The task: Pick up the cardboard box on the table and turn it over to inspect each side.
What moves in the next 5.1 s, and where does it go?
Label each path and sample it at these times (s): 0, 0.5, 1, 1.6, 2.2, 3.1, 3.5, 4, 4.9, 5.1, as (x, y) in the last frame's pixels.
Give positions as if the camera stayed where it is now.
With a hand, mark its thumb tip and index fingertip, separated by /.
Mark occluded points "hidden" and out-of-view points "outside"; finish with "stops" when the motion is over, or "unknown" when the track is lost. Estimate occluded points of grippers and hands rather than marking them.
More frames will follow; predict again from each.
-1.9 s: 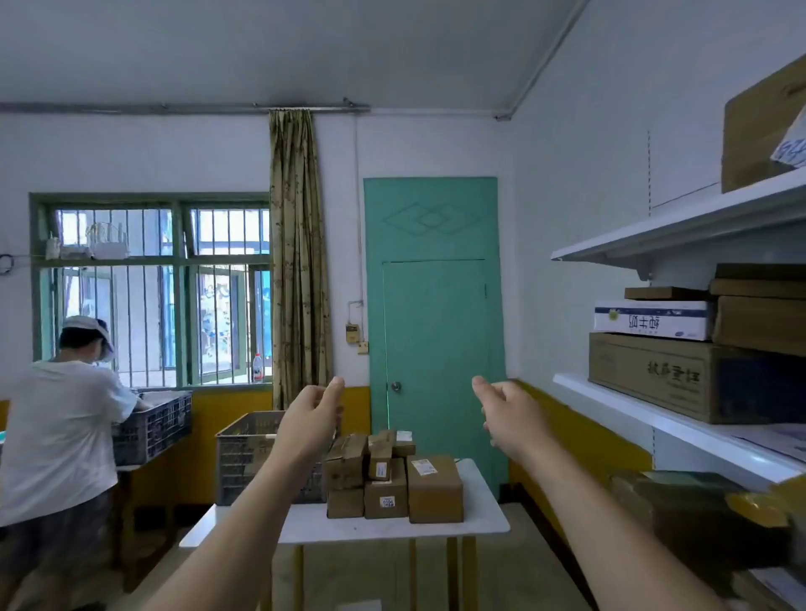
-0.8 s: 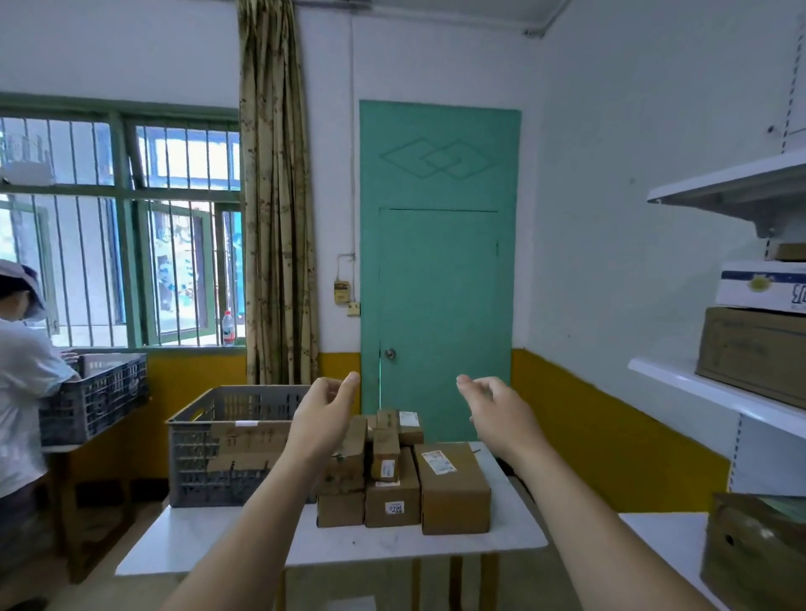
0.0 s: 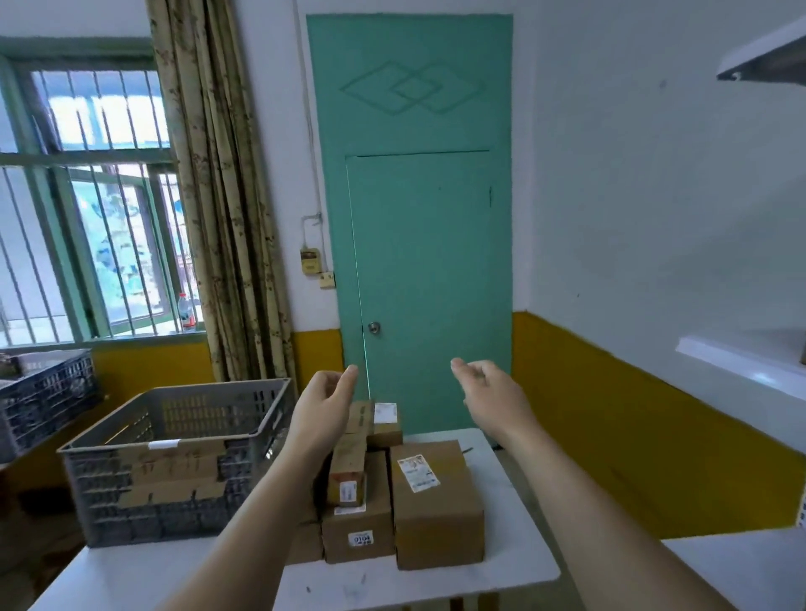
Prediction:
cardboard box with yellow tape and shipping label: (436, 504) (436, 504) (436, 504) (436, 504) (434, 499) (450, 470) (446, 441) (431, 417) (416, 407) (415, 409)
left hand: (351, 364)/(351, 378) (340, 366)/(340, 377) (344, 355)/(341, 361) (389, 402)/(389, 407) (400, 461)/(386, 469) (411, 456)/(407, 450) (408, 421)/(400, 417) (407, 405)/(395, 392) (389, 382)/(380, 385) (384, 378)/(376, 390)
right hand: (454, 356)/(459, 367) (420, 361)/(424, 375) (396, 354)/(402, 363) (432, 393)/(437, 400) (453, 454)/(464, 458) (466, 442)/(483, 439) (461, 418)/(468, 425) (451, 396)/(452, 396) (441, 381)/(442, 387) (439, 379)/(443, 390)

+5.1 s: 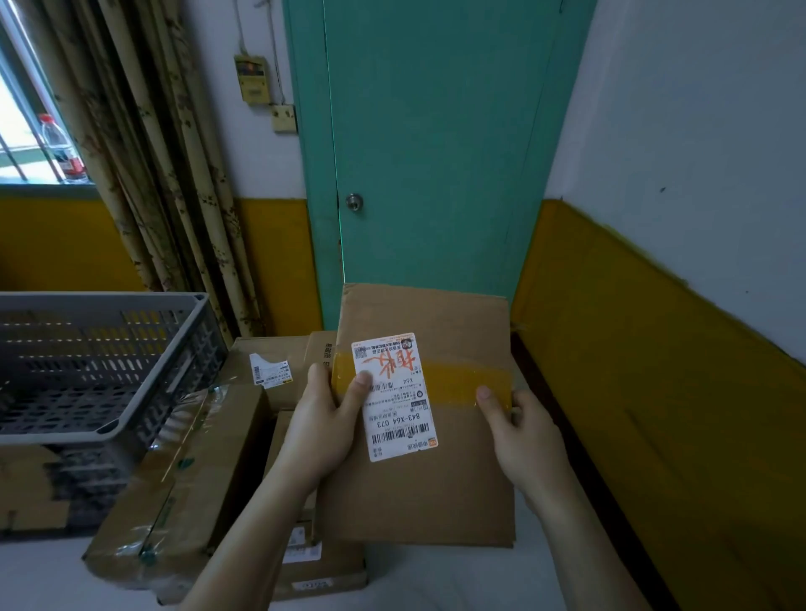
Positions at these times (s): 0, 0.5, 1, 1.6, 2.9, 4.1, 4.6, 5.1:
cardboard box with yellow tape and shipping label: (422, 415) (423, 423) (423, 408) (433, 380) (445, 366) (445, 327) (443, 330) (442, 339)
left hand: (365, 367)/(347, 380) (372, 361)/(348, 388) (364, 337)/(353, 337) (367, 335)/(370, 341) (384, 315)/(369, 323) (390, 345)/(362, 307) (392, 317)/(384, 315) (381, 300)/(360, 317)
right hand: (483, 383)/(485, 398) (480, 373)/(478, 391) (511, 342)/(487, 389) (510, 345)/(495, 356) (517, 318)/(507, 349) (510, 340)/(520, 329) (503, 322)/(493, 347) (497, 307)/(507, 331)

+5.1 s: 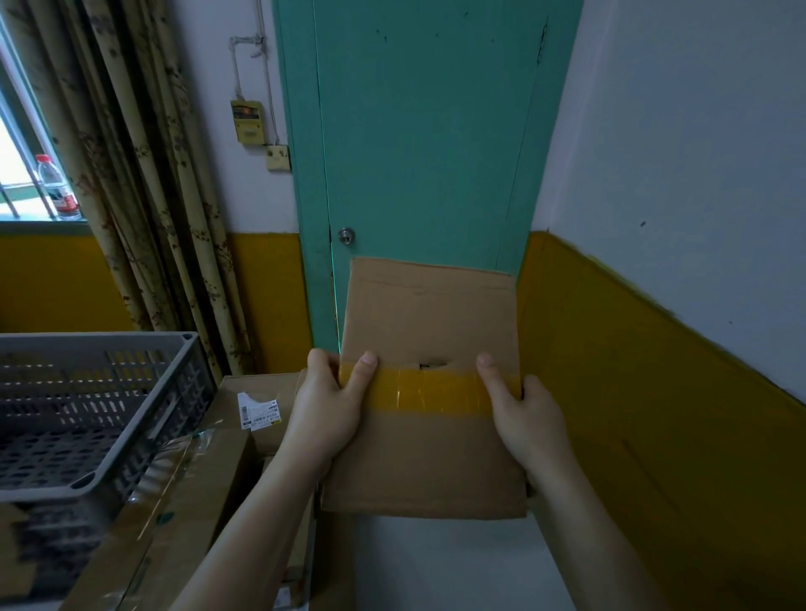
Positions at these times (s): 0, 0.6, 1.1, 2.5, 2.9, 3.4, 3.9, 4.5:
cardboard box with yellow tape and shipping label: (429, 389) (426, 417) (429, 411) (435, 403) (432, 401) (428, 397) (425, 388) (425, 388)
left hand: (369, 346)/(348, 362) (362, 329)/(354, 353) (370, 346)/(355, 354) (381, 356)/(365, 345) (376, 357)/(355, 325) (333, 311)/(350, 338) (368, 338)/(365, 337) (356, 325)/(342, 338)
right hand: (485, 351)/(497, 372) (496, 340)/(487, 381) (471, 349)/(494, 356) (439, 376)/(528, 341) (457, 341)/(514, 333) (490, 334)/(500, 362) (501, 355)/(519, 396) (494, 344)/(507, 391)

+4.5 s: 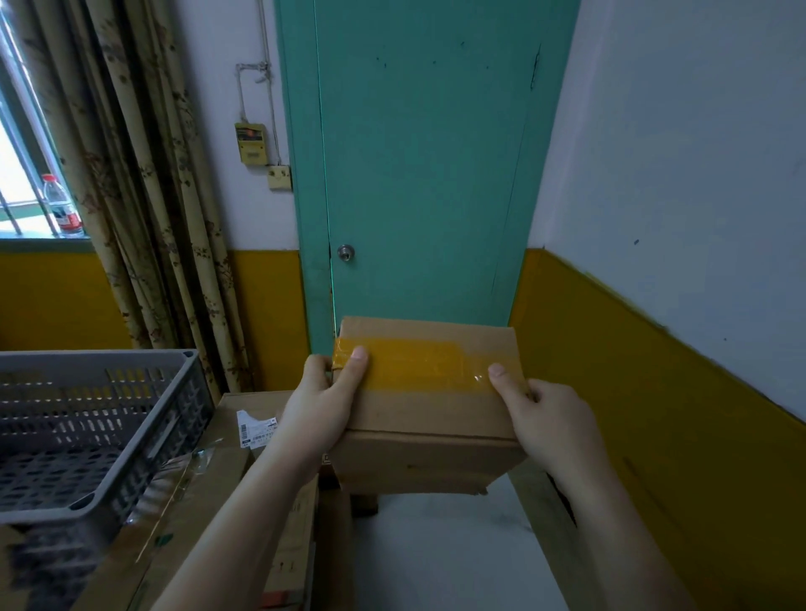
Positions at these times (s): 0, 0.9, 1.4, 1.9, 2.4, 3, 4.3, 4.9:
cardboard box with yellow tape and shipping label: (427, 406) (429, 401) (415, 391) (415, 384) (420, 371) (415, 350) (414, 350) (424, 373)
left hand: (359, 344)/(345, 356) (365, 339)/(352, 348) (340, 334)/(331, 356) (345, 352)/(337, 338) (341, 336)/(346, 358) (397, 363)/(352, 330) (379, 353)/(355, 315) (392, 362)/(359, 316)
right hand: (494, 362)/(508, 409) (487, 352)/(499, 384) (468, 371)/(482, 385) (476, 365)/(478, 379) (498, 380)/(480, 378) (455, 361)/(475, 340) (442, 357)/(453, 329) (445, 347)/(468, 337)

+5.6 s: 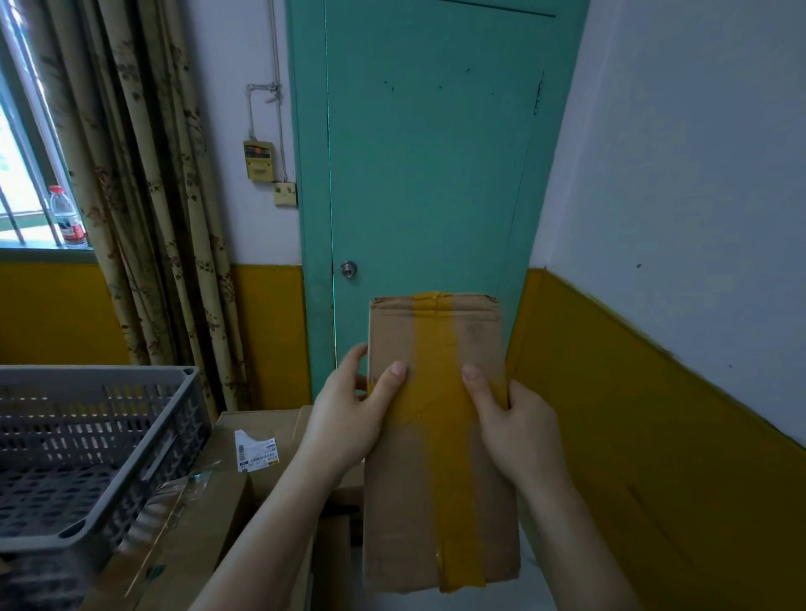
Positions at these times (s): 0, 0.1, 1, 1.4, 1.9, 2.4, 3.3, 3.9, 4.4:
cardboard box with yellow tape and shipping label: (440, 441) (442, 444) (435, 453) (444, 427) (444, 451) (429, 446) (443, 425) (453, 429) (443, 406)
left hand: (402, 362)/(379, 342) (402, 368)/(394, 351) (416, 381)/(386, 381) (397, 385)/(390, 342) (403, 406)/(354, 354) (389, 391)/(340, 356) (360, 371)/(350, 356) (386, 405)/(371, 364) (385, 393)/(355, 355)
right hand: (468, 365)/(473, 408) (466, 372)/(481, 423) (488, 361)/(486, 423) (496, 365)/(504, 359) (517, 362)/(541, 349) (505, 368)/(527, 333) (526, 353)/(516, 367) (533, 354)/(536, 354) (456, 399)/(549, 368)

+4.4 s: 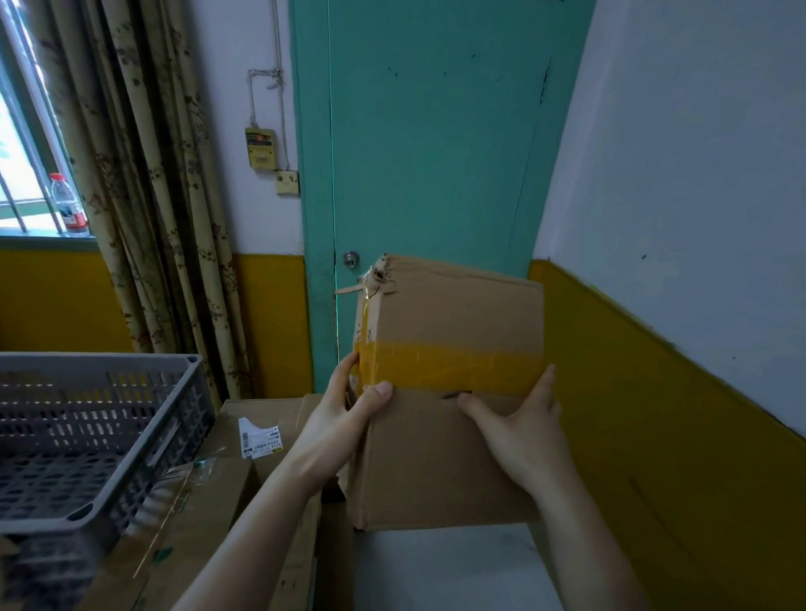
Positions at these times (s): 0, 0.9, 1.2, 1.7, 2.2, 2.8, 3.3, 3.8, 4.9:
cardboard box with yellow tape and shipping label: (447, 394) (447, 382) (424, 394) (413, 416) (424, 409) (419, 392) (426, 375) (427, 374) (436, 375)
left hand: (390, 381)/(359, 343) (409, 381)/(358, 328) (384, 364)/(359, 332) (380, 348)/(376, 331) (397, 374)/(378, 334) (370, 320)/(357, 340) (381, 345)/(374, 346) (379, 336)/(375, 341) (398, 384)/(375, 345)
right hand: (460, 388)/(554, 358) (433, 393)/(501, 330) (440, 386)/(481, 337) (446, 372)/(459, 339) (489, 325)/(477, 352) (472, 341)/(461, 350) (480, 354)/(467, 351) (475, 345)/(464, 343) (477, 340)/(482, 306)

